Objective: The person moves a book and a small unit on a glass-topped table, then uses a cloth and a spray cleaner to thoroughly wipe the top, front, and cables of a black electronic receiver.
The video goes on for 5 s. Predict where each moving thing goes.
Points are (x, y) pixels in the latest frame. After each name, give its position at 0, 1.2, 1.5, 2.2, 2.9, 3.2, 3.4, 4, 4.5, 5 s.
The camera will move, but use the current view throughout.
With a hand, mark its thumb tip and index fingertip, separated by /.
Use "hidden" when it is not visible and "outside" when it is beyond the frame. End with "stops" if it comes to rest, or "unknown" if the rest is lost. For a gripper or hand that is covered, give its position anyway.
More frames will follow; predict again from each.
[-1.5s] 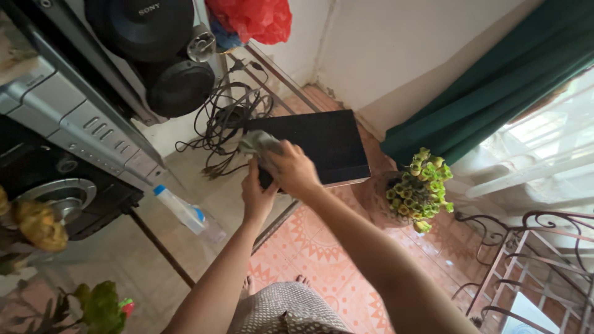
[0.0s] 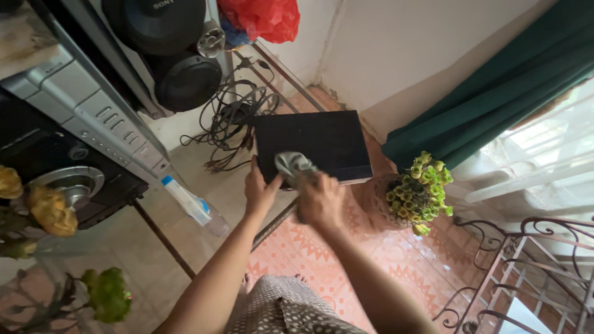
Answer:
black electronic receiver: (312, 148) (323, 157) (330, 153) (321, 149) (323, 141) (313, 133) (308, 125) (305, 106) (303, 106) (334, 123)
gray-green cleaning cloth: (294, 168) (385, 151) (329, 148) (350, 134) (281, 154) (370, 110) (360, 95) (278, 146) (300, 140) (391, 103)
left hand: (284, 174)/(253, 155) (294, 192)/(274, 165) (300, 189)/(280, 162) (292, 183)/(270, 155) (291, 182)/(274, 154) (285, 167)/(264, 145) (284, 146)/(261, 124) (289, 104)/(259, 103) (287, 122)/(258, 99) (309, 152)/(290, 124)
right hand: (306, 192)/(309, 174) (392, 143)/(391, 141) (332, 162)/(341, 144) (345, 146)/(349, 139) (311, 160)/(314, 146) (366, 108)/(373, 96) (360, 97)/(367, 83) (290, 149)/(299, 120) (291, 142)/(296, 127) (396, 95)/(389, 85)

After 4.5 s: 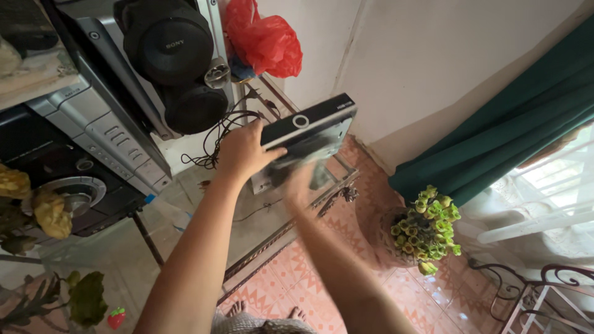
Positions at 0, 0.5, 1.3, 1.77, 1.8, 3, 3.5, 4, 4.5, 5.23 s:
black electronic receiver: (302, 137) (331, 154) (305, 141) (295, 140) (292, 143) (296, 150) (317, 136) (367, 139) (371, 175) (353, 158)
gray-green cleaning cloth: (302, 167) (387, 138) (332, 119) (308, 134) (318, 126) (351, 107) (378, 131) (414, 169) (433, 167) (393, 155)
left hand: (286, 151)/(261, 129) (304, 180)/(287, 153) (302, 177)/(286, 152) (295, 176)/(275, 160) (294, 175)/(274, 159) (257, 143)/(248, 116) (290, 136)/(269, 111) (342, 178)/(326, 150) (341, 212)/(342, 195) (335, 181)/(316, 162)
right hand: (292, 169)/(298, 155) (391, 131)/(386, 121) (324, 142)/(329, 118) (316, 147)/(311, 123) (320, 138)/(317, 114) (367, 107)/(353, 112) (391, 127)/(377, 127) (444, 159)/(421, 148) (437, 198)/(406, 181) (374, 188)/(395, 169)

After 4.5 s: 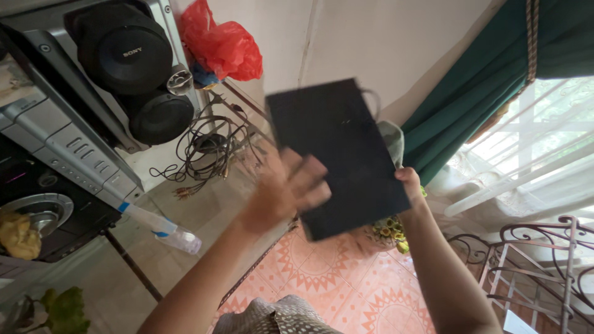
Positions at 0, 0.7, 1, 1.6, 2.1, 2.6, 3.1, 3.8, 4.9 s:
black electronic receiver: (336, 158) (315, 142) (305, 148) (284, 182) (285, 170) (282, 170) (273, 170) (279, 162) (284, 166)
gray-green cleaning cloth: (393, 144) (352, 136) (358, 135) (331, 153) (333, 142) (328, 145) (322, 134) (325, 135) (363, 170)
left hand: (310, 192)/(308, 177) (300, 164)/(280, 150) (301, 172)/(276, 157) (300, 190)/(276, 169) (298, 179)/(272, 161) (296, 178)/(269, 162) (296, 172)/(271, 156) (295, 171)/(268, 151) (259, 132)/(254, 136)
right hand: (400, 172)/(371, 161) (340, 169)/(357, 149) (341, 147)/(348, 125) (338, 150)/(337, 131) (347, 140)/(347, 132) (322, 153)/(324, 131) (294, 165)/(292, 144) (312, 150)/(315, 131) (365, 130)/(361, 145)

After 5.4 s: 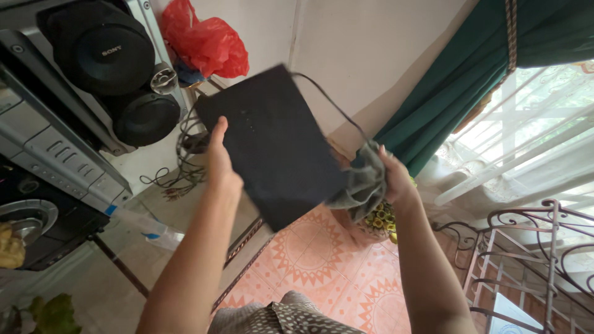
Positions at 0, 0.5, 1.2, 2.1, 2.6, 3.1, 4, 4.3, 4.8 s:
black electronic receiver: (271, 147) (264, 93) (119, 87) (212, 120) (232, 150) (240, 162) stops
gray-green cleaning cloth: (362, 184) (331, 165) (230, 172) (332, 192) (384, 189) (403, 157) (378, 185) (373, 192) (373, 186)
tangled bundle of cables: (187, 153) (187, 153) (185, 173) (297, 189) (349, 192) (381, 165) (350, 182) (350, 190) (335, 188)
left hand: (222, 119)/(234, 120) (199, 71)/(220, 63) (81, 76)/(114, 71) (176, 127)/(192, 122) (193, 149)/(205, 149) (195, 155)/(205, 158) (203, 150)/(192, 171) (203, 151)/(186, 169) (235, 152)/(223, 144)
right hand: (381, 146)/(367, 153) (351, 143)/(342, 143) (231, 182)/(209, 164) (338, 204)/(331, 177) (394, 191)/(380, 170) (412, 162)/(407, 139) (386, 185)/(378, 163) (379, 194)/(371, 171) (378, 179)/(362, 156)

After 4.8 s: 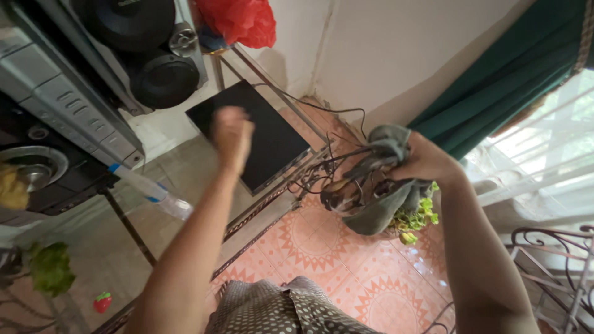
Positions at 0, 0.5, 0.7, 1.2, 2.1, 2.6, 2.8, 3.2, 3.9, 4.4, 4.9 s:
gray-green cleaning cloth: (385, 184) (372, 203) (370, 217) (379, 233) (358, 206) (398, 204) (411, 200) (419, 182) (416, 193) (410, 182) (424, 208)
tangled bundle of cables: (345, 179) (338, 169) (331, 180) (328, 189) (330, 164) (329, 163) (339, 166) (363, 172) (367, 185) (367, 183) (374, 204)
left hand: (250, 127)/(239, 117) (314, 164)/(304, 128) (299, 150)/(293, 119) (346, 147)/(356, 138) (306, 102)/(313, 108) (267, 77)/(282, 89) (279, 90)/(297, 104) (352, 179)/(351, 193) (355, 168)/(358, 168) (404, 145)/(393, 144) (410, 193)/(407, 181)
right hand: (392, 177)/(380, 151) (378, 163)/(362, 141) (365, 173)/(348, 152) (373, 161)/(366, 173) (383, 149)/(372, 153) (409, 155)/(398, 165) (422, 156)/(409, 160) (449, 129)/(429, 139) (412, 182)/(412, 168) (421, 161)/(416, 156) (420, 184)/(417, 161)

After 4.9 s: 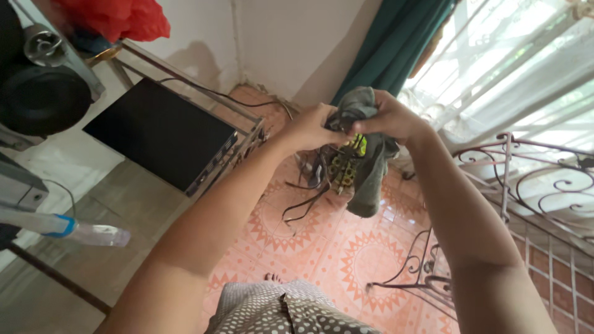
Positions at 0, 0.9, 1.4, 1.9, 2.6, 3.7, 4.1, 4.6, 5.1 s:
gray-green cleaning cloth: (365, 151) (318, 208) (332, 226) (394, 234) (470, 212) (419, 226) (303, 230) (298, 209) (394, 170)
tangled bundle of cables: (320, 165) (306, 186) (293, 208) (321, 211) (308, 183) (296, 198) (298, 178) (284, 170) (280, 177)
left hand: (349, 142)/(344, 132) (316, 151)/(329, 147) (313, 182)/(317, 185) (300, 172)/(292, 175) (288, 174)/(292, 166) (298, 165)/(296, 160) (307, 135)/(303, 131) (291, 118)/(292, 121) (227, 125)/(222, 134)
right hand: (353, 131)/(345, 110) (333, 170)/(335, 166) (328, 187)/(330, 185) (419, 191)/(409, 186) (538, 184)/(515, 177) (399, 193)/(400, 166) (289, 194)/(304, 192) (290, 164)/(288, 161) (398, 127)/(395, 137)

